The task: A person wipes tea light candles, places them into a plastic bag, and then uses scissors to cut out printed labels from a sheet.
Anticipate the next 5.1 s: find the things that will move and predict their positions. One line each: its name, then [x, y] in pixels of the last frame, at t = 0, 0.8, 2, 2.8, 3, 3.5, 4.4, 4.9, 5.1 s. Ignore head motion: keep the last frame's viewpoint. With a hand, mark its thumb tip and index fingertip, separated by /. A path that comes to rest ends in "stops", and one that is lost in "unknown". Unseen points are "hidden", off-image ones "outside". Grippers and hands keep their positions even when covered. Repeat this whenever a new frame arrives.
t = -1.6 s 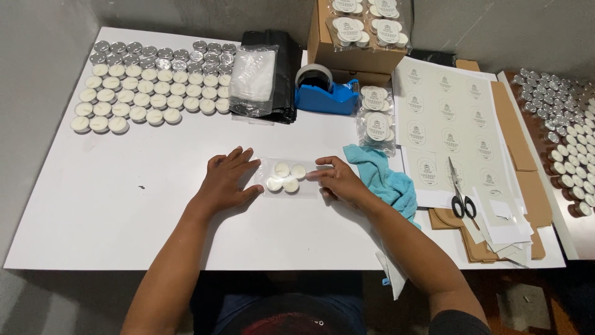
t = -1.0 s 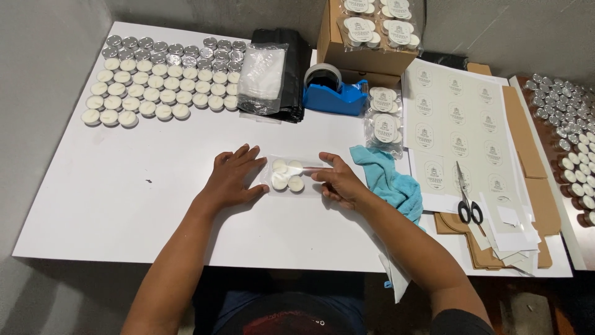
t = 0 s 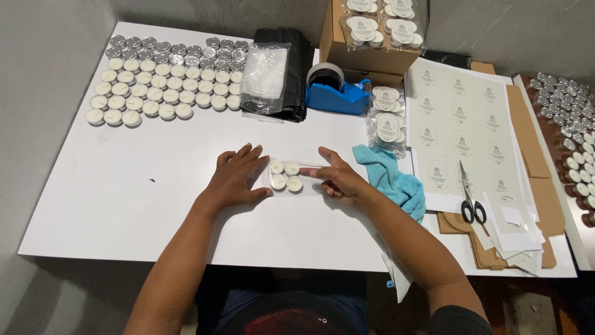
clear plastic bag of four tea lights: [293, 176] [294, 178] [304, 194] [304, 194] [304, 193] [303, 192] [297, 200] stops
oval printed label: [388, 127] [388, 127] [390, 128] [392, 124] [356, 127] [303, 155] [301, 182] [298, 186] [298, 189]
left hand: [274, 192]/[267, 160] [276, 194]/[270, 160] [286, 214]/[282, 187] [282, 168]/[287, 166] stops
right hand: [313, 174]/[321, 151] [317, 189]/[325, 154] [386, 128]/[412, 119] [402, 129]/[403, 108] [365, 129]/[363, 108] [313, 149]/[310, 139] [305, 174]/[301, 167] [304, 178]/[301, 169] [302, 180]/[299, 173]

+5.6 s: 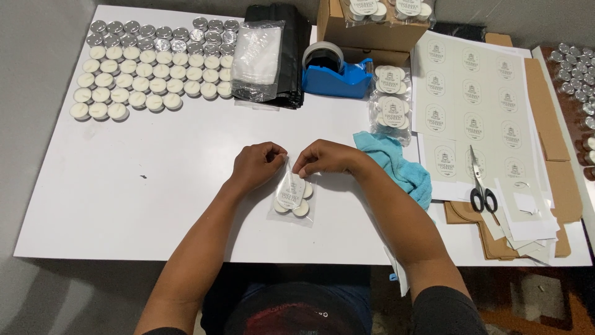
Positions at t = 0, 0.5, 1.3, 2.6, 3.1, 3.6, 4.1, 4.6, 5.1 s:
clear plastic bag of four tea lights: [293, 195] [295, 193] [296, 194] [298, 190] [309, 157] [307, 161] [307, 163] [308, 158] [302, 166]
left hand: [282, 157]/[283, 155] [280, 221]/[274, 197] [283, 214]/[278, 197] [280, 169]/[281, 172] [289, 149]/[289, 151] [286, 146]/[285, 152] [284, 148]/[284, 154] [283, 146]/[286, 151] [281, 172]/[278, 175]
right hand: [300, 177]/[295, 172] [299, 177]/[296, 172] [298, 180]/[297, 177] [322, 177]/[320, 177] [335, 150]/[336, 150] [329, 150]/[335, 145] [330, 151]/[329, 147] [332, 144]/[329, 140] [322, 168]/[320, 164]

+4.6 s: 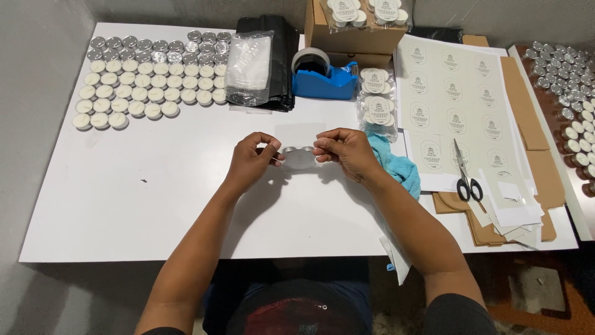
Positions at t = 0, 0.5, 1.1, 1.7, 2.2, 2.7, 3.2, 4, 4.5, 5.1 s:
clear plastic bag of four tea lights: [298, 154] [294, 163] stops
left hand: [274, 144]/[277, 149] [274, 169]/[271, 172] [273, 198]/[278, 190] [275, 181]/[274, 182] [278, 174]/[271, 177] [286, 172]/[287, 160] [287, 167]/[289, 163] stops
right hand: [320, 140]/[318, 137] [312, 164]/[311, 160] [311, 188]/[308, 184] [315, 177]/[310, 179] [314, 175]/[311, 177] [316, 175]/[313, 177] [315, 175]/[311, 175] [343, 152]/[340, 150] [355, 59]/[351, 60] [345, 63]/[346, 69]

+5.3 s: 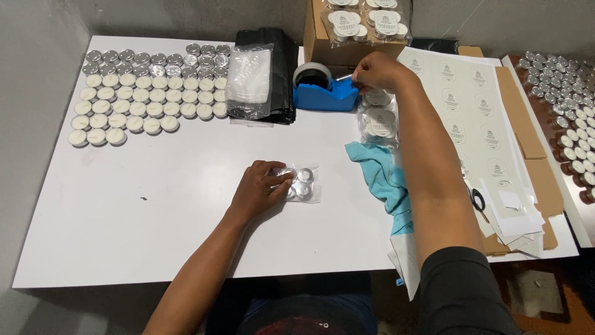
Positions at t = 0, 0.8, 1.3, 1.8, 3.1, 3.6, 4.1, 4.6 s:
strip of clear tape: [345, 77] [360, 85] [363, 78] [294, 173] [297, 175] hidden hidden hidden
left hand: [289, 182]/[293, 176] [290, 183]/[294, 176] [290, 185]/[295, 178] [290, 184]/[292, 180] [290, 183]/[293, 179] [291, 182]/[294, 177] [297, 206]/[299, 179] [295, 196]/[294, 185]
right hand: [353, 76]/[353, 83] [369, 82]/[365, 90] [378, 80]/[367, 81] [311, 174]/[291, 172] [300, 179]/[296, 157] [302, 195]/[297, 182] [309, 203]/[300, 181] [316, 199]/[306, 182]

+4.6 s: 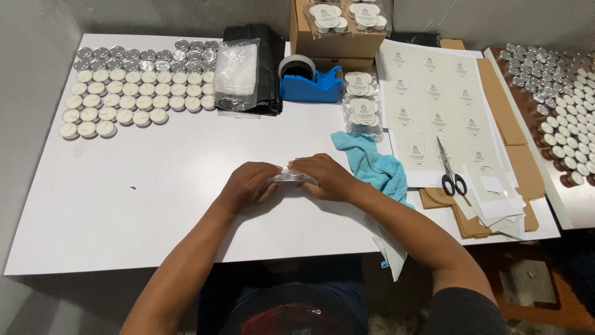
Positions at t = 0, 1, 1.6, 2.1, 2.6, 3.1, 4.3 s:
clear plastic bag of four tea lights: [290, 176] [292, 166] [374, 81] [371, 72] [359, 82] stops
oval printed label: hidden [289, 165] [374, 79] [371, 70] [358, 79] stops
left hand: [278, 182]/[278, 171] [276, 177]/[270, 151] [265, 163]/[262, 145] [264, 161]/[262, 145] [264, 161]/[264, 145] [265, 162]/[264, 147] [267, 165]/[270, 155]
right hand: [300, 185]/[290, 169] [302, 162]/[301, 154] [387, 82]/[390, 85] [383, 70]/[384, 74] [370, 78]/[374, 77] [370, 80]/[377, 76] [449, 184]/[455, 176]

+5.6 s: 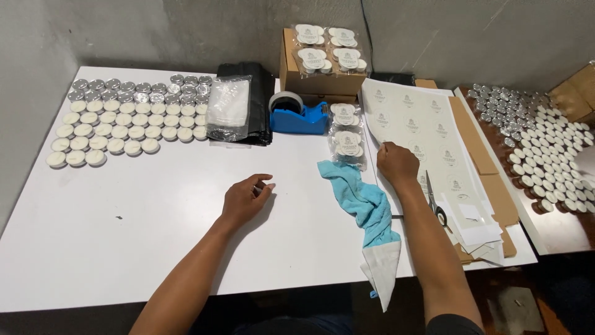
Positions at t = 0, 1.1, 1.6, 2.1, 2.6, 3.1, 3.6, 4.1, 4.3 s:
black-handled scissors: [434, 203] [434, 203] [434, 203] [434, 203] [424, 188] [424, 196] [420, 200] [409, 192] [355, 203]
printed label sheet with one corner cut out: [415, 138] [448, 75] [268, 102] [249, 158] [252, 161] [245, 164] [225, 161] [217, 156] [217, 157]
left hand: [268, 187]/[270, 178] [268, 186]/[268, 178] [224, 220]/[250, 147] [237, 202]/[222, 193] [236, 211]/[223, 208] [226, 210]/[215, 203] [218, 223]/[199, 207] [227, 230]/[210, 215] [229, 243]/[214, 231]
right hand: [382, 149]/[383, 148] [469, 121]/[474, 108] [317, 208]/[306, 197] [262, 232]/[250, 227] [412, 193]/[420, 193] [416, 204]/[429, 201] [417, 213]/[428, 208] [399, 203]/[411, 190] [349, 230]/[352, 209]

